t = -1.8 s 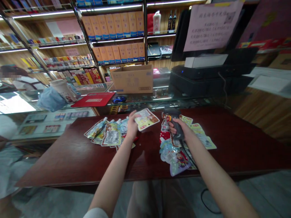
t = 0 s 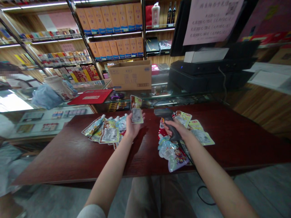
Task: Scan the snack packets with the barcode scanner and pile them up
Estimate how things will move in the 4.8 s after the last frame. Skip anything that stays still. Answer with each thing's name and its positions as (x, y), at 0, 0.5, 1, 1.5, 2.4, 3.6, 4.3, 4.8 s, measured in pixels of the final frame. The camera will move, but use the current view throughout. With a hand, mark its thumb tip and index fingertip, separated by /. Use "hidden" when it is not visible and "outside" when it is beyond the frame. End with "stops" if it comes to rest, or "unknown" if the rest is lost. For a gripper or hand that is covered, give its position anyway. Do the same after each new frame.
black barcode scanner: (170, 122) (169, 123) (172, 121) (172, 122) (187, 117) (179, 121) stops
yellow snack packet: (137, 110) (136, 109) (128, 111) (115, 123) stops
yellow snack packet: hidden hidden hidden hidden (173, 123) (148, 109) stops
left hand: (132, 113)/(139, 109) (132, 113)/(138, 109) (123, 115)/(126, 114) (112, 124)/(109, 119) (173, 129)/(165, 126) (148, 109)/(144, 105) stops
right hand: (165, 121)/(162, 121) (163, 123)/(163, 124) (167, 120)/(162, 119) (167, 121)/(163, 120) (182, 112)/(178, 112) (173, 117)/(171, 118) stops

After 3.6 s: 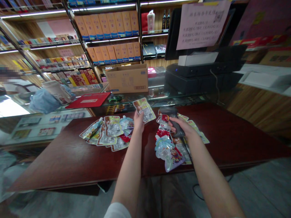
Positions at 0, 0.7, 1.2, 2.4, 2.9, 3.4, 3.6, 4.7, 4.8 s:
black barcode scanner: (174, 122) (173, 122) (173, 122) (214, 143) (211, 144) (212, 142) (194, 136) (182, 136) (182, 136)
yellow snack packet: (145, 110) (145, 110) (146, 110) (124, 125) stops
red snack packet: (163, 133) (163, 133) (163, 133) (163, 133) (162, 129) (153, 116) (146, 113) (144, 112) (144, 112)
left hand: (144, 111)/(141, 107) (145, 110)/(143, 107) (146, 111)/(143, 107) (127, 124)/(125, 118) (165, 131)/(160, 129) (153, 116)/(149, 114) (144, 113)/(143, 111) (141, 113)/(139, 107) (141, 113)/(140, 108)
right hand: (168, 118)/(167, 119) (166, 121)/(168, 122) (168, 120)/(167, 120) (209, 141)/(203, 138) (207, 141)/(201, 139) (207, 141)/(202, 139) (190, 136)/(185, 133) (177, 134)/(176, 135) (178, 134)/(175, 134)

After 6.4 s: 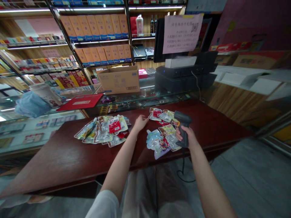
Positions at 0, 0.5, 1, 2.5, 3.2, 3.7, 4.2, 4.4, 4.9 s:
black barcode scanner: (184, 127) (181, 129) (181, 130) (173, 129) stops
yellow snack packet: (153, 115) (153, 115) hidden (131, 113) (132, 112) (129, 111) (117, 121) stops
right hand: (180, 126)/(176, 125) (177, 129)/(177, 131) (178, 129)/(177, 132) (169, 130)/(170, 134) (168, 130)/(168, 132) (168, 130)/(166, 131) (168, 130)/(166, 131) (168, 130)/(166, 130) (168, 130)/(170, 133)

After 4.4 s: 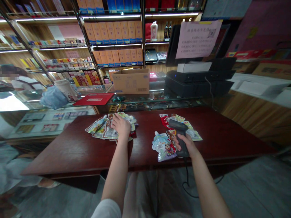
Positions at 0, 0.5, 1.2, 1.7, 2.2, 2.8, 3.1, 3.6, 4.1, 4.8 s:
red snack packet: (164, 119) (164, 119) (164, 119) (164, 119) (164, 119) (162, 115) (155, 113) (151, 110) (148, 118) (153, 129)
left hand: (125, 121)/(115, 114) (129, 120)/(129, 119) (132, 121)/(125, 119) (135, 120)/(133, 116) (164, 121)/(160, 121) (162, 122)/(160, 121) (157, 118)/(156, 116) (153, 114)/(149, 109) (148, 117)/(144, 114) (154, 127)/(156, 124)
right hand: (177, 134)/(174, 134) (177, 134)/(178, 137) (177, 134)/(177, 136) (177, 133)/(176, 135) (181, 129)/(178, 131) (180, 129)/(179, 132) (180, 129)/(179, 132) (179, 130)/(176, 132) (179, 130)/(179, 135) (180, 131)/(178, 132)

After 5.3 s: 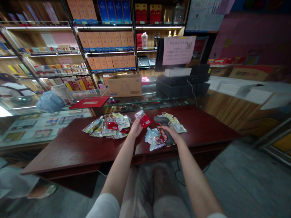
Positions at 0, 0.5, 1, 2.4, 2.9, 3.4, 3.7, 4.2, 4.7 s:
black barcode scanner: (165, 128) (165, 128) (166, 128) (169, 128) (172, 125) (182, 125) (183, 126) (183, 127) (172, 124)
red snack packet: (143, 119) (142, 119) (134, 121) (117, 125) (120, 125) stops
yellow snack packet: hidden hidden hidden hidden (163, 117) (165, 117) (165, 117) (159, 114) (143, 107)
left hand: (141, 117)/(142, 116) (140, 117)/(140, 116) (133, 117)/(133, 120) (120, 120)/(119, 119) (152, 123)/(152, 121) (159, 118)/(156, 116) (160, 119)/(159, 116) (156, 120)/(156, 116) (142, 114)/(140, 108)
right hand: (162, 127)/(160, 128) (161, 127)/(161, 129) (163, 126)/(161, 126) (165, 126)/(162, 126) (169, 123)/(167, 123) (179, 123)/(177, 125) (180, 124)/(178, 125) (180, 125)/(178, 126) (169, 122)/(169, 125)

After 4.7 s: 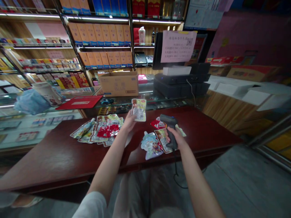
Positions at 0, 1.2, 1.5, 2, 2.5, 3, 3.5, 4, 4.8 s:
black barcode scanner: (170, 129) (160, 132) (160, 132) (160, 132) (160, 132) (177, 128) (181, 130) (181, 131) (165, 130)
yellow snack packet: (139, 110) (132, 113) (127, 113) (111, 119) (110, 120) stops
red snack packet: (157, 124) (157, 124) (157, 124) (157, 124) (157, 124) (157, 124) (159, 123) (154, 119) (134, 114)
left hand: (137, 117)/(136, 110) (132, 120)/(131, 114) (126, 117)/(126, 114) (112, 122)/(104, 117) (120, 120)/(118, 121) (134, 120)/(136, 119) (156, 124)/(153, 120) (154, 124)/(152, 120) (134, 114)/(133, 113)
right hand: (167, 127)/(167, 130) (157, 130)/(155, 131) (157, 131)/(154, 130) (157, 131)/(154, 131) (157, 131)/(154, 131) (174, 126)/(172, 128) (178, 128)/(178, 132) (178, 129)/(177, 131) (162, 128)/(160, 129)

